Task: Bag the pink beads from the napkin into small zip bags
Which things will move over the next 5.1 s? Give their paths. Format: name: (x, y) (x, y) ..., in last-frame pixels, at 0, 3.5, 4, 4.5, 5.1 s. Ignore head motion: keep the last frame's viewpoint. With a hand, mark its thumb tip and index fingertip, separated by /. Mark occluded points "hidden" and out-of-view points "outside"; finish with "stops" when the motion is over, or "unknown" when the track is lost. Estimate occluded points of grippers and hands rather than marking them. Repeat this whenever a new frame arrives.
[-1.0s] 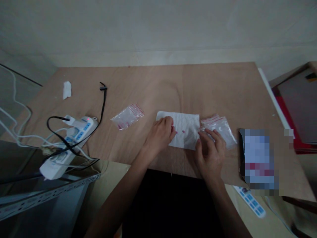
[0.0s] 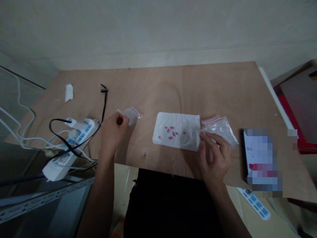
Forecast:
small clear zip bag: (129, 116) (176, 153) (238, 118) (215, 125) hidden
right hand: (202, 144)/(200, 136) (199, 121)/(193, 120) (219, 129)/(222, 107) (211, 129)/(218, 115) (214, 129)/(223, 114)

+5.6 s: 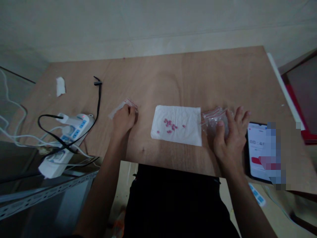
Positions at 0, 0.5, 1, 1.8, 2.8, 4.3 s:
small clear zip bag: (123, 108) (124, 120) (166, 139) (184, 132) (177, 140) (218, 120)
small clear zip bag: hidden hidden (119, 115) (119, 115) (119, 115) (123, 105)
left hand: (133, 107)/(133, 111) (130, 126)/(127, 135) (168, 144)/(169, 154) (171, 129)/(168, 144) (176, 110)/(180, 121) (128, 101)/(124, 109)
right hand: (219, 124)/(226, 109) (200, 141)/(193, 133) (170, 141)/(166, 144) (173, 145)/(176, 115) (172, 106)/(171, 100) (215, 126)/(228, 109)

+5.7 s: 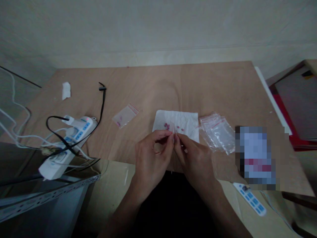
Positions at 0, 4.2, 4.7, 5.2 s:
small clear zip bag: (173, 138) hidden (214, 124) (211, 119)
left hand: (171, 136)/(173, 135) (172, 117)/(173, 125) (178, 118)/(176, 121) (179, 120)/(176, 122)

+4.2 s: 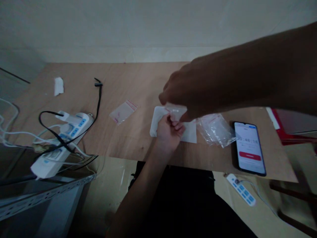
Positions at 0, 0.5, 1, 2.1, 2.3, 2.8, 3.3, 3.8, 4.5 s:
small clear zip bag: (123, 112) (123, 112) (123, 112) (121, 106) (122, 106) (125, 105) (123, 112) (153, 124) (183, 143)
left hand: (170, 112)/(172, 119) (176, 113)/(174, 116) (177, 115)/(174, 118) (132, 103)/(129, 110) (131, 106)/(131, 111) (131, 105)/(126, 110) (125, 110)/(124, 117) (155, 121)/(155, 134) (174, 137)/(168, 152)

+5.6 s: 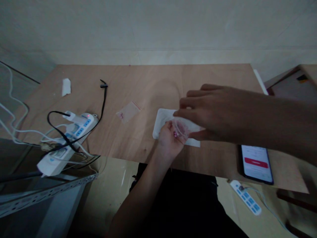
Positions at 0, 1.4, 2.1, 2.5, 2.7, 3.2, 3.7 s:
small clear zip bag: (187, 127) (214, 111) hidden hidden hidden hidden hidden
small clear zip bag: (128, 112) (128, 112) (131, 106) (131, 105) (141, 114) (160, 128) (154, 136)
left hand: (173, 119)/(175, 127) (155, 111)/(156, 116) (139, 104)/(132, 112) (133, 108)/(133, 113) (140, 115)/(141, 124) (161, 136)/(158, 144) (158, 142)/(157, 150)
right hand: (184, 93)/(181, 102) (212, 114)/(223, 105) (212, 114)/(218, 104) (212, 116)/(216, 106) (194, 119)/(188, 117) (165, 133)/(163, 137) (165, 142)/(159, 144)

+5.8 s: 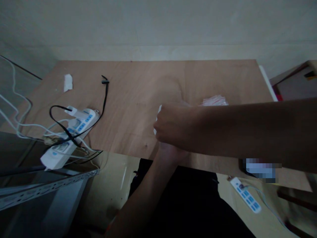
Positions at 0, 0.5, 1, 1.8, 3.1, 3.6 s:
stack of empty zip bags: (215, 101) (215, 101) (215, 101) (215, 101) (144, 121) (121, 120)

